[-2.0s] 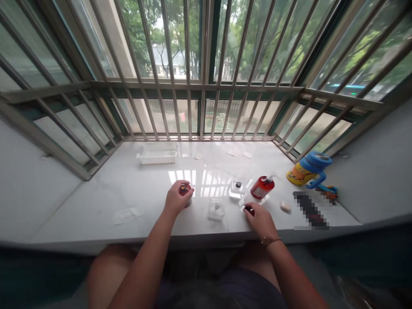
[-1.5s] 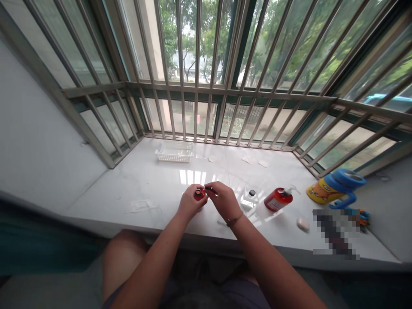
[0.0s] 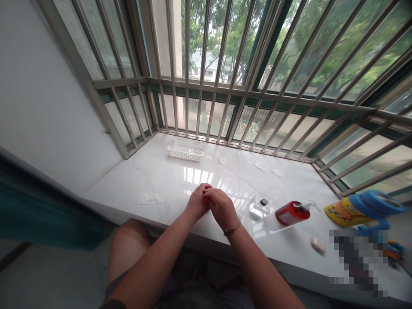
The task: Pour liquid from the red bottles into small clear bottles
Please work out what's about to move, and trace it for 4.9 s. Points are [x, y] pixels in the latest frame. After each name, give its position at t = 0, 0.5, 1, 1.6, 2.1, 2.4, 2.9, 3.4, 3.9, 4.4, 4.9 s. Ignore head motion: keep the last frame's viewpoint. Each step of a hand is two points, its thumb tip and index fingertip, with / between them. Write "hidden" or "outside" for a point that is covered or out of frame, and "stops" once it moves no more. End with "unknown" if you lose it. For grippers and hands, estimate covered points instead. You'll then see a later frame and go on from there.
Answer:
red bottle: [207, 198] [211, 198] [209, 198] [210, 196] [208, 197] [209, 196] [209, 196] [209, 195] [209, 196] [220, 196] [272, 208]
black screw cap: hidden [208, 192] [208, 193] [208, 192] [207, 192] [208, 192] [208, 191] [208, 192] [207, 191] [220, 192] [278, 202]
red bottle: [291, 214] [291, 214] [291, 214] [291, 214] [291, 214] [291, 214] [291, 214] [271, 202] [253, 191] [233, 183] [233, 183]
white pump dispenser: [310, 205] [310, 205] [310, 205] [310, 205] [310, 205] [310, 205] [310, 205] [284, 193] [262, 182] [237, 173] [237, 173]
small clear square bottle: [260, 209] [260, 209] [260, 209] [260, 209] [260, 209] [260, 209] [242, 192] [219, 181] stops
small clear bottle with white pump: [241, 220] [241, 220] [241, 220] [241, 220] [241, 220] [241, 220] [241, 220] [241, 220] [241, 220] [241, 220] [293, 215]
left hand: [211, 198]/[211, 189] [212, 197]/[211, 189] [215, 200]/[211, 189] [211, 197]/[210, 187] [215, 198]/[211, 188] [215, 198]/[212, 189] [215, 198]/[212, 190] [215, 198]/[213, 190] [215, 198]/[212, 190] [227, 199]/[224, 192] [266, 207]/[258, 184]
right hand: [207, 196]/[202, 198] [209, 196]/[207, 195] [210, 198]/[215, 194] [210, 197]/[210, 190] [215, 198]/[217, 195] [258, 208]/[262, 202] [240, 192]/[243, 184] [275, 187]/[281, 181] [255, 186]/[265, 177] [237, 224]/[239, 212] [290, 206]/[303, 199]

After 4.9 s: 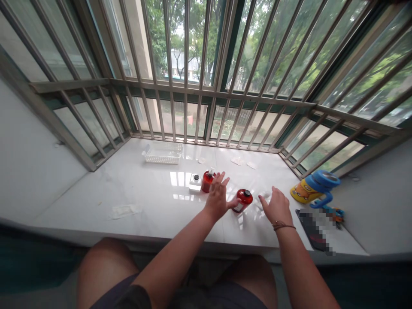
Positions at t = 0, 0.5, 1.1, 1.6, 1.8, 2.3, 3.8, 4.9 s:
red bottle: [208, 182] [207, 182] [211, 207] [222, 216] [222, 217] [222, 218] [222, 218] [224, 214]
white pump dispenser: [212, 172] [211, 173] [217, 198] [230, 208] stops
small clear square bottle: [195, 183] [196, 183] [179, 204] stops
black screw cap: [196, 177] [197, 177] [180, 197] [182, 198] [181, 198] [181, 198] hidden [143, 202]
left hand: [239, 200]/[231, 179] [199, 180]/[201, 176] [183, 201]/[185, 193] [186, 200]/[178, 199] [186, 201]/[180, 193] [186, 200]/[178, 197] [149, 200]/[142, 208] [232, 224]/[226, 203]
right hand: [261, 195]/[270, 186] [213, 177]/[217, 172] [210, 196]/[212, 195] [223, 206]/[224, 204] [223, 206]/[224, 204] [223, 206]/[224, 204] [223, 207]/[224, 205] [223, 208]/[225, 209]

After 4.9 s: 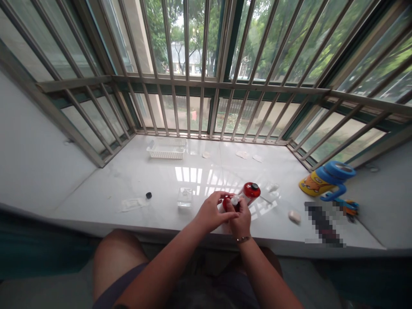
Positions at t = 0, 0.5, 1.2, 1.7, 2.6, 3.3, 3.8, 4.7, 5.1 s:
white pump dispenser: [234, 201] [235, 199] [235, 201] [234, 200] [238, 198] [170, 192] [146, 205] [142, 205] [142, 205]
left hand: [238, 216]/[231, 196] [234, 207]/[238, 197] [240, 213]/[231, 196] [238, 210]/[229, 195] [240, 205]/[240, 195] [167, 195]/[170, 186] [142, 206]/[145, 196] [190, 203]/[187, 188] [193, 211]/[187, 196]
right hand: [228, 201]/[230, 202] [227, 205]/[238, 197] [222, 205]/[237, 197] [223, 205]/[237, 197] [224, 205]/[237, 198] [222, 205]/[235, 198] [222, 205]/[236, 199] [227, 216]/[236, 197] [217, 217]/[231, 201]

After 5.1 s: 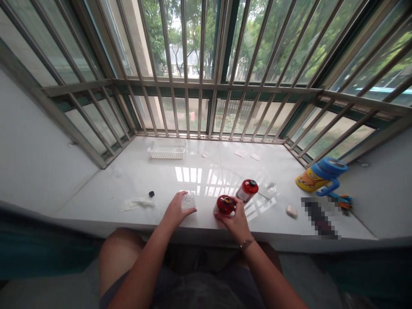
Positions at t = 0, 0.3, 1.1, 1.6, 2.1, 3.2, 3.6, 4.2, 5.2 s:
red bottle: [224, 206] [224, 202] [225, 199] [224, 202] [223, 206] [212, 213] [211, 211] [208, 209] [207, 208]
small clear square bottle: [189, 203] [189, 206] [217, 217] [250, 215] [250, 214] [232, 215] [231, 211] [228, 208] [226, 206]
left hand: [194, 209]/[187, 194] [195, 214]/[189, 198] [225, 227]/[215, 204] [231, 218]/[219, 190] [230, 218]/[224, 197] [215, 223]/[217, 204] [213, 221]/[216, 202] [211, 220]/[213, 200] [209, 219]/[211, 199]
right hand: [217, 213]/[230, 198] [221, 210]/[232, 195] [214, 230]/[225, 208] [239, 220]/[258, 207] [242, 222]/[255, 205] [229, 222]/[232, 204] [230, 217]/[229, 200] [228, 214]/[226, 196] [228, 211]/[222, 193]

